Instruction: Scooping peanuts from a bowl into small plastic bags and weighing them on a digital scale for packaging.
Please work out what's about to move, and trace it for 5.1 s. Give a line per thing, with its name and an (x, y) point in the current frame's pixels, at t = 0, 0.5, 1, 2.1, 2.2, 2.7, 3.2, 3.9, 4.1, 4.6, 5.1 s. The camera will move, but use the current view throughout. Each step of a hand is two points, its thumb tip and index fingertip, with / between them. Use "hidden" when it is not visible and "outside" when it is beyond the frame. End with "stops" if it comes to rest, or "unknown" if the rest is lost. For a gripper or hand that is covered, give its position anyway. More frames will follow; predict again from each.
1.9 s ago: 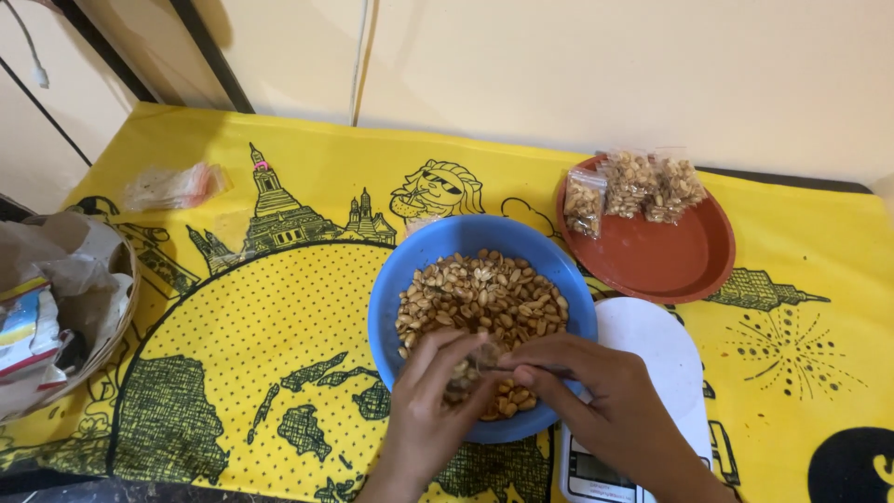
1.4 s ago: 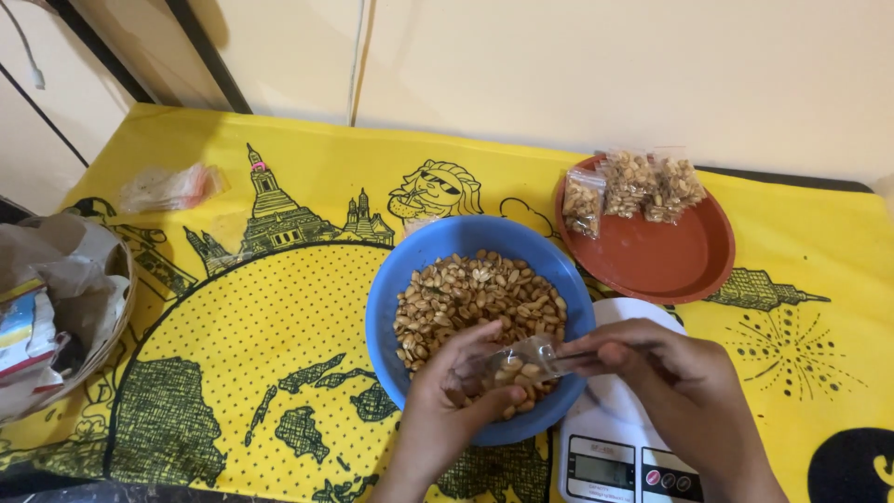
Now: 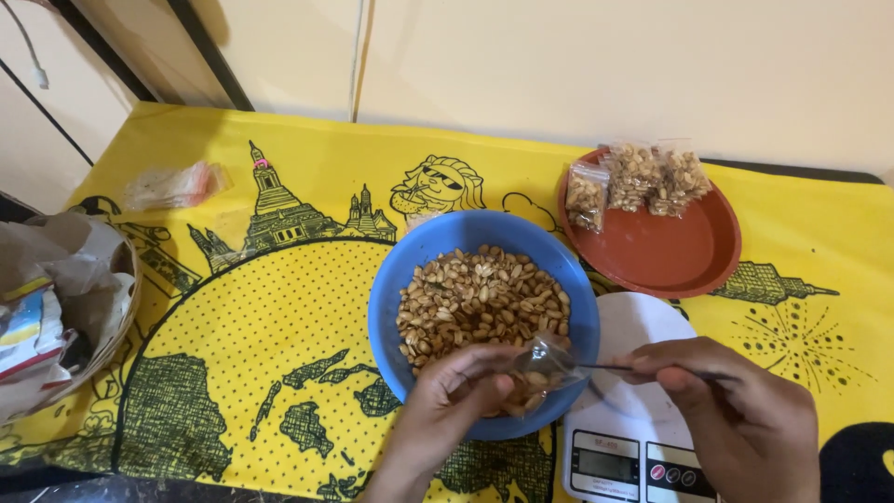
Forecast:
small clear plastic bag of peanuts: (531, 377) (526, 410) (516, 388) (450, 341) (450, 341) (508, 369) (465, 354) (435, 334) (432, 330) (483, 350) (503, 366)
metal spoon: (615, 367) (593, 387) (612, 371) (552, 354) (559, 353) (624, 317) (616, 294) (519, 343) (529, 339) (610, 305) (571, 334)
left hand: (511, 380)/(522, 351) (507, 369)/(549, 375) (506, 364)/(541, 357) (434, 323)/(447, 288) (433, 321)/(446, 286) (494, 343)/(520, 331) (442, 324)/(478, 303) (403, 309)/(430, 283) (403, 307)/(428, 281) (466, 321)/(492, 308) (493, 330)/(518, 323)
right hand: (664, 368)/(643, 363) (626, 375)/(600, 376) (661, 380)/(640, 381) (585, 328)/(564, 343) (597, 328)/(576, 341) (683, 306)/(660, 309) (678, 293)/(654, 289) (530, 326)/(516, 340) (553, 316)/(542, 328) (667, 297)/(644, 297) (614, 332)/(591, 318)

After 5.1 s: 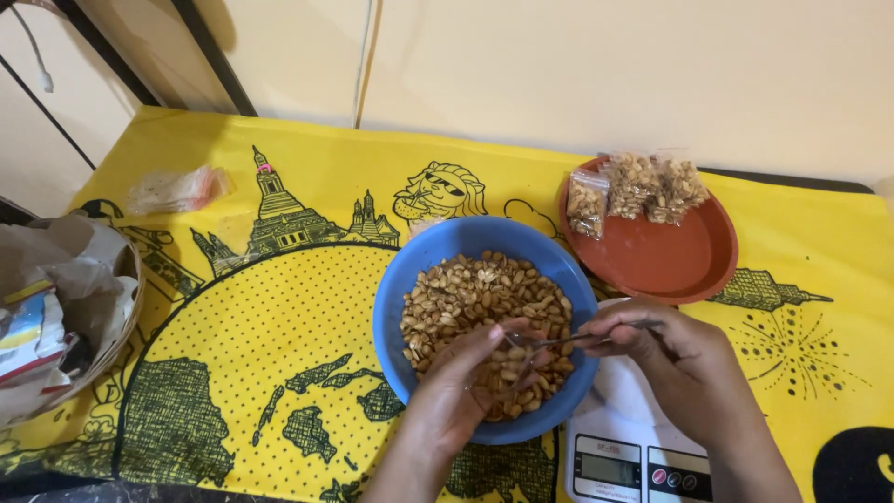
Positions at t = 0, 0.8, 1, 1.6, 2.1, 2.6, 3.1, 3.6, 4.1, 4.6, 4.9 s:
small clear plastic bag of peanuts: (508, 369) (495, 365) (445, 342) (430, 336) (442, 339) (498, 363) (493, 364) (504, 368) (534, 389) (643, 405) (661, 399)
metal spoon: (576, 337) (583, 315) (558, 315) (504, 351) (576, 322) (581, 317) (599, 316) (583, 336) (712, 355) (858, 438) (853, 458)
left hand: (500, 333)/(523, 327) (482, 330)/(506, 320) (420, 308)/(450, 289) (401, 307)/(427, 282) (419, 310)/(443, 285) (477, 332)/(494, 326) (475, 326)/(506, 323) (495, 341)/(516, 329) (547, 372)/(550, 369) (672, 414)/(683, 416) (690, 410)/(713, 391)
right hand: (619, 335)/(595, 321) (644, 316)/(631, 318) (597, 308)/(580, 307) (520, 334)/(508, 344) (617, 307)/(599, 319) (631, 312)/(613, 307) (655, 320)/(637, 309) (635, 345)/(616, 334) (807, 373)/(774, 357) outside outside

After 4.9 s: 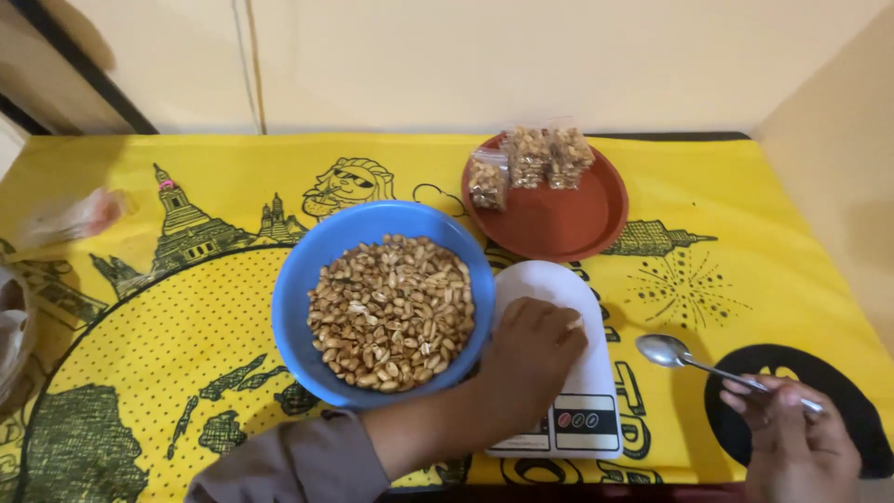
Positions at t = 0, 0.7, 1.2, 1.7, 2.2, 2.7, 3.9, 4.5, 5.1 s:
small clear plastic bag of peanuts: (526, 349) (571, 334) (559, 326) stops
metal spoon: (721, 372) (713, 371) (707, 382) (658, 372) (636, 363) (622, 356) (623, 357) (632, 361) (490, 311)
left hand: (564, 355)/(577, 334) (588, 361)/(574, 312) (561, 350)/(559, 312) (554, 345)/(554, 304) (553, 343)/(555, 306) (551, 338)/(555, 308) (547, 331)/(553, 322) (546, 330)/(553, 320) (549, 342)/(554, 317)
right hand: (789, 390)/(771, 385) (777, 386)/(758, 383) (768, 393)/(752, 391) (712, 384)/(700, 381) (682, 374)/(668, 369) (660, 363)/(646, 361) (665, 366)/(655, 364) (675, 373)/(667, 370) (530, 341)/(510, 317)

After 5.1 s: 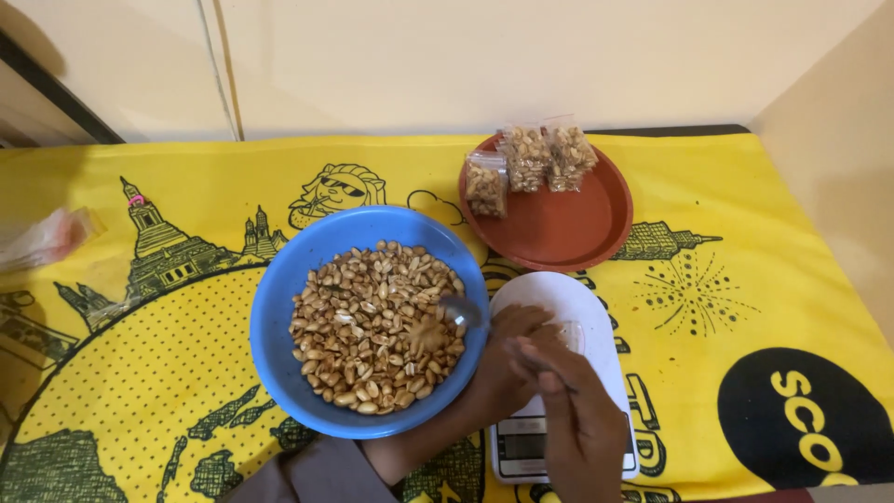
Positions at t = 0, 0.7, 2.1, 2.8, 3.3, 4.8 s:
metal spoon: (503, 340) (688, 367) (622, 366) (634, 361) (672, 365) (619, 367)
left hand: (558, 359)/(562, 331) (555, 358)/(553, 313) (547, 350)/(558, 320) (547, 349)/(557, 322) (553, 355)/(555, 318) (545, 353)/(558, 335)
right hand: (548, 374)/(525, 344) (764, 384)/(732, 379) (667, 363)/(647, 365) (684, 368)/(669, 366) (734, 381)/(717, 380) (659, 377)/(647, 371)

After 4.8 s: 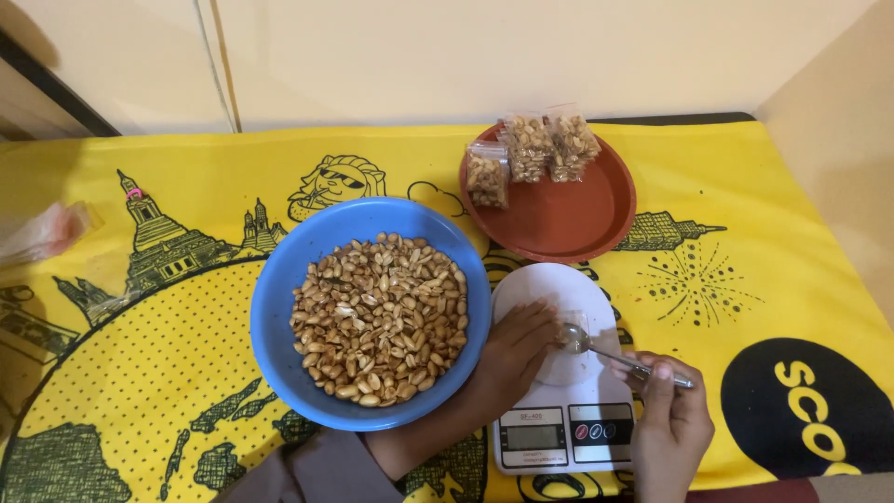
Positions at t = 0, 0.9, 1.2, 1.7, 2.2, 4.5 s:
metal spoon: (623, 359) (624, 355) (624, 354) (638, 356) (647, 361) (429, 382)
left hand: (549, 346)/(562, 327) (550, 345)/(558, 318) (550, 345)/(560, 317) (552, 345)/(561, 318) (551, 343)/(561, 321) (562, 362)/(571, 334)
right hand: (664, 369)/(652, 363) (675, 360)/(657, 362) (673, 360)/(658, 361) (688, 367)/(675, 365) (700, 368)/(686, 371) unknown

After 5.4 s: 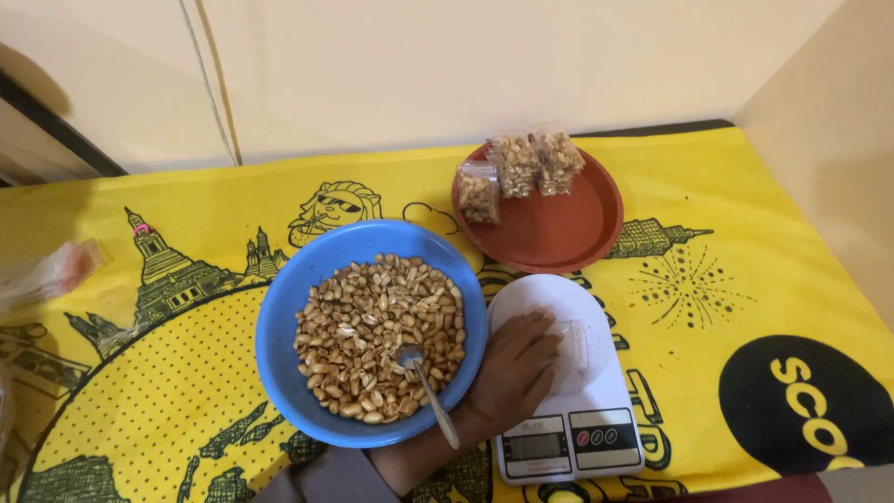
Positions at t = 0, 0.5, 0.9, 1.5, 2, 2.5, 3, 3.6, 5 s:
small clear plastic bag of peanuts: (566, 348) (563, 346) (565, 346) (572, 337) (577, 357) (586, 370) (581, 389) (579, 392) (570, 387)
left hand: (554, 364)/(560, 339) (552, 363)/(559, 338) (552, 364)/(559, 337) (555, 352)/(561, 338) (574, 379)/(576, 360) (575, 375)/(576, 372) (574, 383)/(570, 377) (570, 375)/(571, 373) (565, 370)/(564, 376)

